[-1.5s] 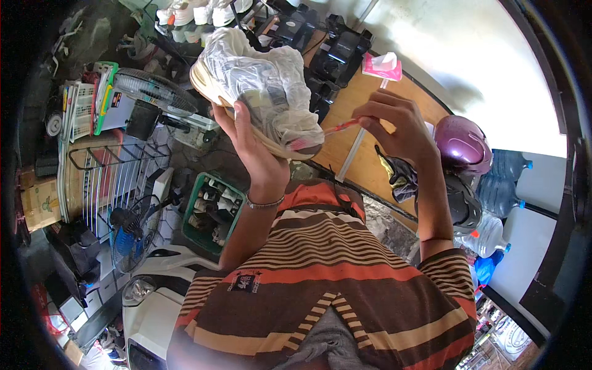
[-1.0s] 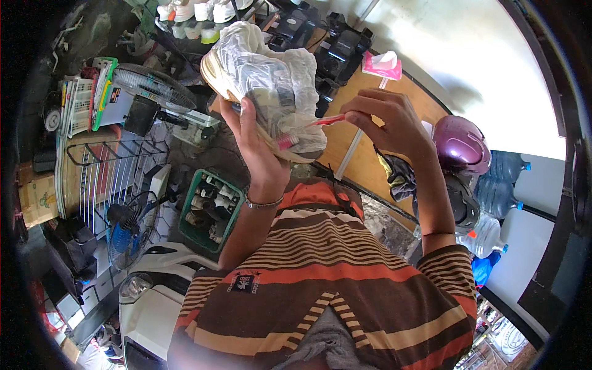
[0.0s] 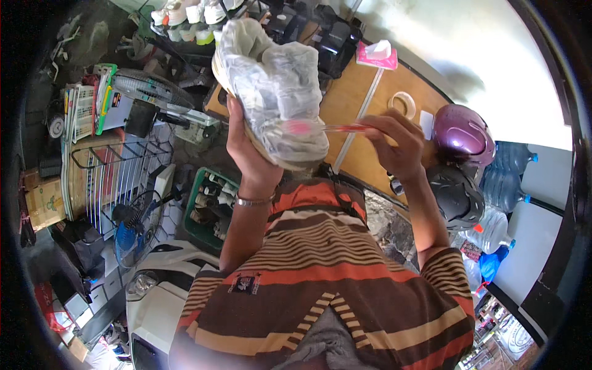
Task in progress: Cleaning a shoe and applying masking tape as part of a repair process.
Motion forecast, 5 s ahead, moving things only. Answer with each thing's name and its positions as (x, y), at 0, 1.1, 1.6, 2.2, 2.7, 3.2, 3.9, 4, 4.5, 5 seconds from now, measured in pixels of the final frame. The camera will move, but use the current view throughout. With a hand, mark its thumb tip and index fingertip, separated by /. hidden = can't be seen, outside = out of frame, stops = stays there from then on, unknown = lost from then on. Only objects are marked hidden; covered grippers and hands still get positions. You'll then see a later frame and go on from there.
tissue-covered white sneaker: (271, 95) (256, 99) (266, 99) (251, 95) (251, 93) (256, 93) (276, 102) (287, 103) (278, 98) (243, 86)
pink and red toothbrush: (331, 129) (415, 128) (349, 156) (333, 124) (329, 115) (322, 122) (402, 141) hidden hidden hidden
left hand: (229, 102)/(253, 80) (239, 109)/(269, 86) (238, 100)/(271, 81) (229, 107)/(217, 94) (233, 112)/(220, 99) (242, 108)/(224, 98) (241, 105)/(253, 89) (251, 102)/(267, 86) (247, 98)/(260, 78) (208, 96)/(225, 74)
right hand: (361, 128)/(361, 121) (400, 136)/(384, 127) (370, 144)/(363, 138) (345, 131)/(343, 128) (347, 130)/(344, 126) (345, 131)/(343, 127) (400, 154)/(403, 150) (394, 133)/(399, 124) (350, 107)/(339, 92) (339, 160)/(338, 149)

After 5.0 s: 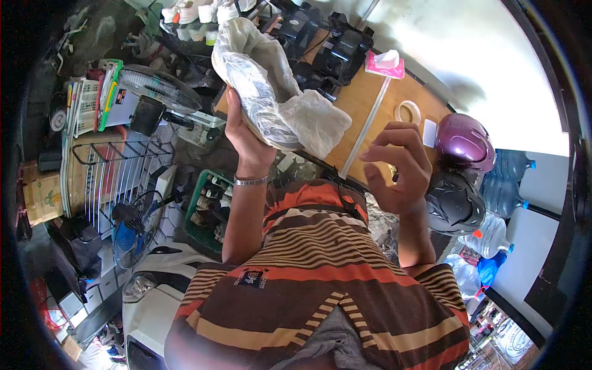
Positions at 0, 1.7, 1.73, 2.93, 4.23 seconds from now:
tissue-covered white sneaker: (259, 88) (304, 131) (317, 133) (366, 150) (366, 150)
left hand: (228, 94)/(245, 74) (244, 174)/(239, 158) (245, 175)/(242, 162) outside (285, 157)/(282, 155)
right hand: (364, 162)/(365, 152) (342, 148)/(336, 134) (355, 154)/(348, 142) (387, 168)/(378, 166) (299, 153)/(297, 147)

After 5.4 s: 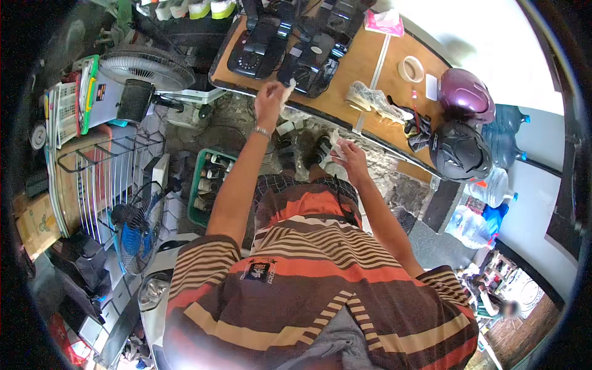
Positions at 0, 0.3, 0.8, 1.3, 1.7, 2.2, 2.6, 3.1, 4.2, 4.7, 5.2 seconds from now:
white tissue piece: (288, 91) (302, 103) (270, 67) (293, 106) (269, 85) (301, 104) (335, 127) (334, 134) (360, 122) (380, 116) (387, 121)
crumpled white tissue: (337, 143) (343, 157) (329, 153) (336, 111) (358, 83) (352, 57) (355, 51) stops
left hand: (283, 90)/(281, 88) (304, 102)/(301, 94) (265, 67)/(260, 70) (300, 100)/(298, 96) (272, 88)/(262, 84) (277, 94)/(274, 91) (328, 127)/(330, 110) (328, 125)/(323, 124) (349, 127)/(348, 120) (376, 120)/(370, 116) (382, 120)/(378, 118)
right hand: (341, 143)/(337, 141) (345, 148)/(342, 148) (337, 145)/(334, 145) (343, 103)/(340, 104) (363, 74)/(360, 74) (339, 84)/(347, 83) (334, 124)/(331, 123) (334, 129)/(331, 128) (367, 125)/(363, 126) (384, 117)/(380, 119) (387, 123)/(383, 125)

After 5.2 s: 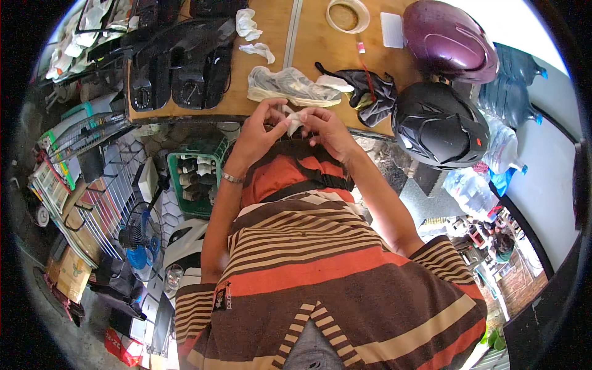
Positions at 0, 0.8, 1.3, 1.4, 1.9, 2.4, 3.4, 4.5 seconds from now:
pink and red toothbrush: (365, 67) (365, 67) (365, 67) (365, 67) (370, 67) (359, 26) (357, 67) (352, 113)
white tissue piece: (293, 120) (314, 93) (316, 92) (320, 92) stops
left hand: (288, 120)/(287, 113) (304, 95)/(300, 85) (305, 94)/(303, 88) (306, 96)/(306, 90) (300, 98)/(304, 91) (298, 106)/(309, 93) (295, 112)/(309, 95) (291, 116)/(309, 97)
right hand: (302, 117)/(298, 118) (324, 93)/(328, 92) (324, 91)/(329, 90) (333, 86)/(339, 86) (367, 79)/(373, 77) (367, 34)/(368, 31) (357, 81)/(352, 84) (355, 128)/(353, 132)

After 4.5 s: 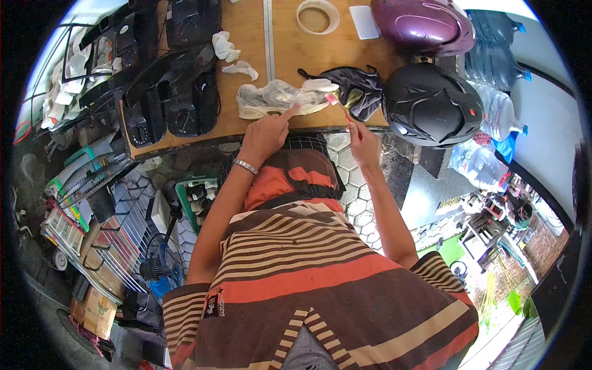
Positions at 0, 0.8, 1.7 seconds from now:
pink and red toothbrush: (343, 111) (319, 100) (313, 107)
left hand: (285, 126)/(298, 104) (283, 127)/(296, 105) (264, 116)/(269, 122)
right hand: (349, 125)/(348, 129) (330, 105)/(335, 110) (325, 113)/(327, 109)

